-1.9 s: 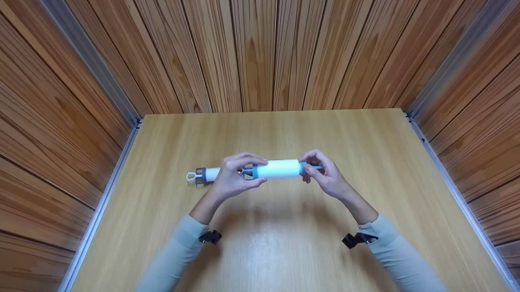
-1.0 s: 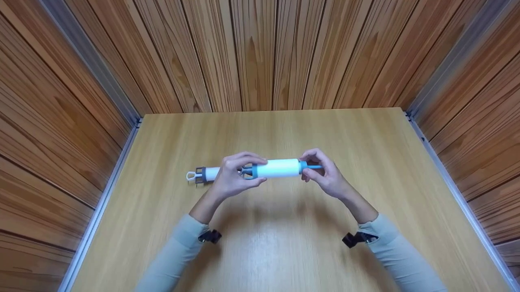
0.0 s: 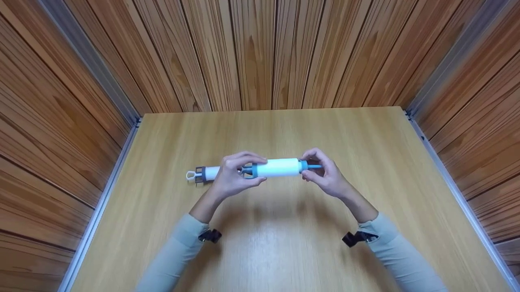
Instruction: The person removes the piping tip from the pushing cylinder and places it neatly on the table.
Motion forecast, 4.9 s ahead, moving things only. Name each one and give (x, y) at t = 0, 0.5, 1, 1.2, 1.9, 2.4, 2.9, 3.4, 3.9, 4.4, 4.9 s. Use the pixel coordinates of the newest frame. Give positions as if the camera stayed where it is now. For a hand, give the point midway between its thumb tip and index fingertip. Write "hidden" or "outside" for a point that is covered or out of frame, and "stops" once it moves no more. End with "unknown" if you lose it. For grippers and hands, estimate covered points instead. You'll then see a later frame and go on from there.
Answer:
white piping cylinder with blue collar: (272, 168) (271, 167) (272, 166) (271, 167) (258, 166) (243, 165) (225, 168) (216, 175) (215, 184) (217, 192) (217, 192)
left hand: (270, 171) (269, 170) (270, 170) (269, 170) (255, 169) (239, 168) (221, 172) (213, 178) (212, 186) (215, 194) (215, 195)

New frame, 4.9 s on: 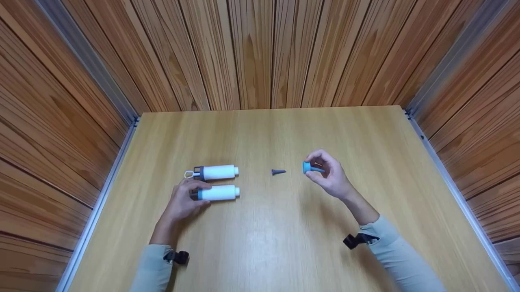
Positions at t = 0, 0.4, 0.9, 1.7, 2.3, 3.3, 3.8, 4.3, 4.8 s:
white piping cylinder with blue collar: (214, 193) (215, 194) (214, 195) (210, 203) stops
blue piping tip: (316, 169) (315, 169) (315, 169) (313, 174) (304, 176) (293, 177) (288, 177) (286, 176) (284, 173)
blue screw ring: (306, 167) (306, 167) (306, 168) (304, 172) (295, 174) (285, 175) (280, 175) (278, 174) (275, 171)
left hand: (214, 195) (213, 195) (216, 194) (219, 187) (232, 174) (266, 173) (277, 174) stops
right hand: (310, 168) (309, 169) (310, 169) (308, 174) (300, 177) (290, 177) (285, 177) (283, 175) (286, 173)

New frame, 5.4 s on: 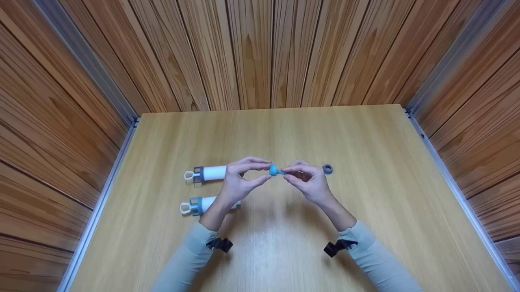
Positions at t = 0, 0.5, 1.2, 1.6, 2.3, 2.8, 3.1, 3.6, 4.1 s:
blue screw ring: (273, 170) (275, 172) (275, 172) (276, 170) (279, 172) (281, 170) (281, 170) (289, 168) (301, 167)
right hand: (288, 175) (286, 175) (285, 176) (286, 173) (286, 174) (287, 172) (287, 171) (296, 171) (308, 169)

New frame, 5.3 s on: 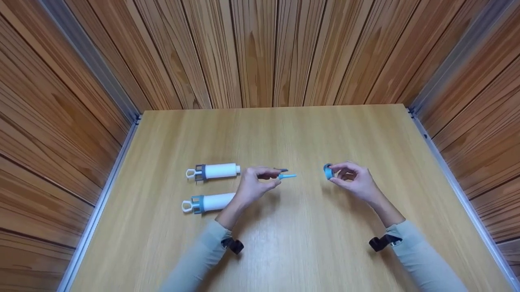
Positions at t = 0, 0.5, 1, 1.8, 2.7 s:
blue piping tip: (287, 176) (288, 187) (286, 192) stops
blue screw ring: (328, 173) (330, 183) (329, 187) (333, 189) (334, 189)
left hand: (284, 177) (286, 187) (284, 193) (282, 194) (282, 189)
right hand: (335, 175) (336, 184) stops

